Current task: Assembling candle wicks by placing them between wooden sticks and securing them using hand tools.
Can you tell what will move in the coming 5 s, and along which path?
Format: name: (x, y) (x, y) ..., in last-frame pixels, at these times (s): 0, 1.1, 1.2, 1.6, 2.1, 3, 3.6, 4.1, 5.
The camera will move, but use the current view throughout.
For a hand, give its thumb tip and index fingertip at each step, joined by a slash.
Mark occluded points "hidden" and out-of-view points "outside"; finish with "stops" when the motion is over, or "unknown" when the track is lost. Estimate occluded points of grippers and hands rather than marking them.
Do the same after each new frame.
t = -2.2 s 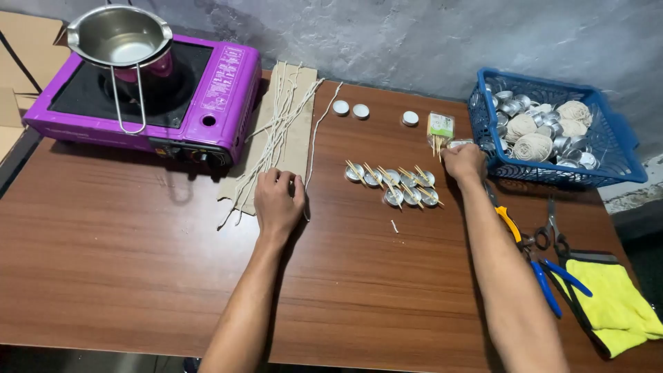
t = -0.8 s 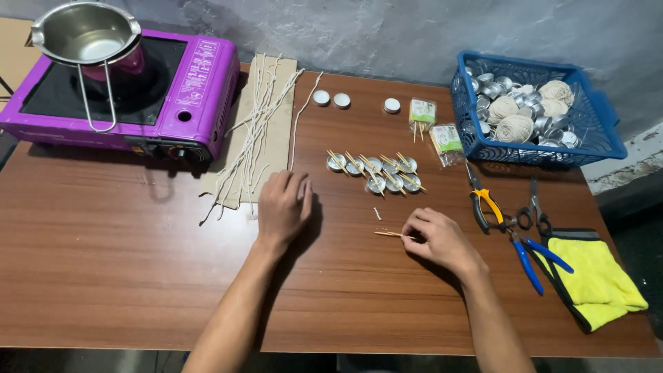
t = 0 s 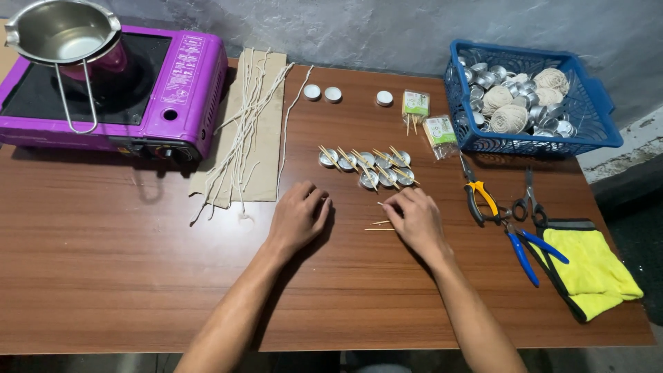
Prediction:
short white wick piece: (381, 204) hidden hidden (423, 206) stops
left hand: (328, 201)/(325, 197) (365, 232)/(359, 231) (365, 230)/(359, 230) (369, 227)/(363, 226) (368, 219)/(363, 220) stops
right hand: (386, 207)/(387, 206) (391, 226)/(388, 219) (390, 227)/(389, 222) (386, 228)/(388, 225) (387, 222)/(386, 221) (384, 227)/(384, 225) (389, 222)/(383, 219) stops

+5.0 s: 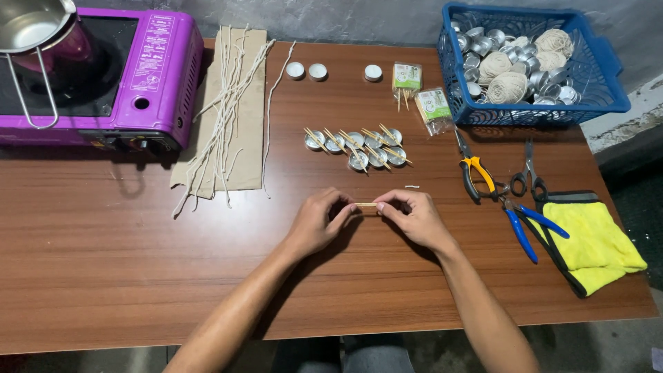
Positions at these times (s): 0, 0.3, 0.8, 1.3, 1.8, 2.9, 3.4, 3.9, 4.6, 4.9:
short white wick piece: (412, 186) (412, 186) (412, 186) (412, 186) (401, 185) (377, 195) (373, 195) (369, 200) stops
right hand: (379, 207)/(373, 203) (376, 206)/(370, 202) (381, 199)/(376, 199) (425, 188)/(424, 179) (408, 186)/(406, 185) (377, 200)/(373, 196) (375, 206)/(371, 189) (372, 203)/(369, 196) (368, 205)/(363, 198) (373, 207)/(369, 193)

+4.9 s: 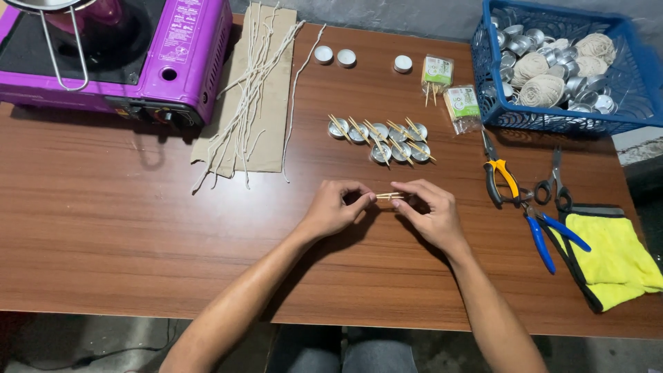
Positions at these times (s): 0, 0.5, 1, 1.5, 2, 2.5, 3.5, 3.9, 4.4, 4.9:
left hand: (373, 195)/(377, 197) (374, 199)/(377, 203) (375, 199)/(378, 201) (374, 198)/(379, 199) (380, 205)/(386, 197) (377, 208)/(375, 212) (377, 210)/(381, 206) (376, 210)/(378, 207) stops
right hand: (393, 201)/(391, 186) (394, 204)/(387, 197) stops

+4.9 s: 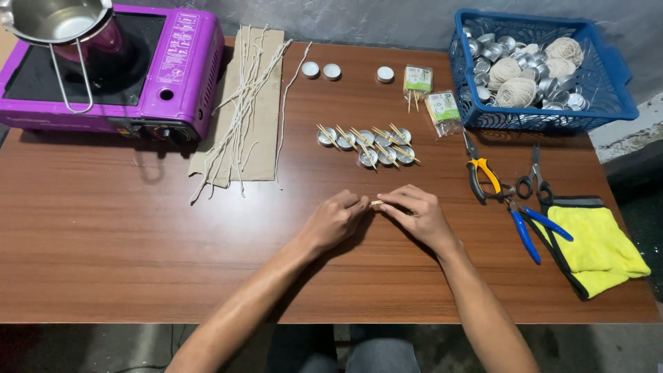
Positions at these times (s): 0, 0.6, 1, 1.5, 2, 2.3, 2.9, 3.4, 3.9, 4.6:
right hand: (380, 206)/(376, 198) (379, 205)/(374, 201) (377, 207)/(374, 204) (377, 208)/(373, 203) (379, 208)/(374, 202) (378, 208)/(373, 204) (377, 207)/(373, 203) (379, 206)/(373, 203) (392, 200)/(390, 187) (517, 163)/(519, 162)

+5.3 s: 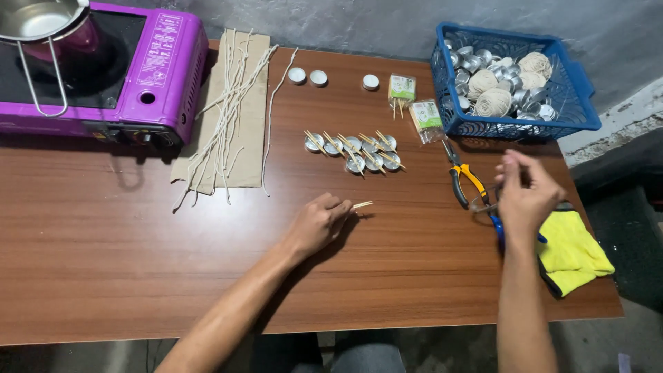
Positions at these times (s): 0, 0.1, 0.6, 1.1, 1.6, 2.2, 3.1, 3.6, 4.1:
pair of wooden toothpicks: (359, 205) (361, 206) (371, 203) (377, 202) (379, 205) stops
short white wick piece: (355, 208) (357, 208) (368, 205) (373, 204) (374, 206) hidden hidden hidden hidden
coil of thin metal wire: (484, 203) (447, 218) (403, 250) (406, 258) (406, 262) (403, 266) (408, 265) stops
left hand: (354, 213)/(346, 216) (351, 213)/(351, 213) (360, 211)/(361, 213) (369, 210)/(368, 211) stops
right hand: (509, 157)/(509, 150) (459, 178)/(457, 172) (397, 203)/(395, 194) (390, 214)/(388, 192) (386, 213)/(380, 199) (391, 214)/(383, 195) (388, 209)/(381, 199) (387, 213)/(382, 201) (384, 216)/(380, 206)

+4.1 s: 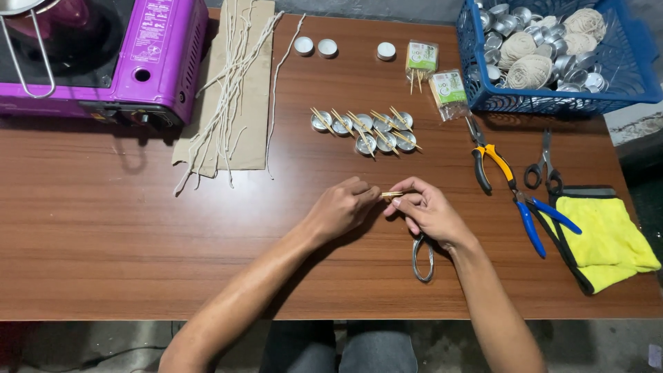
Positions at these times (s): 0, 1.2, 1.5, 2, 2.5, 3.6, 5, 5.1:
coil of thin metal wire: (423, 258) (425, 260) (420, 260) (420, 258) (424, 256) (427, 251) (415, 239) (413, 235)

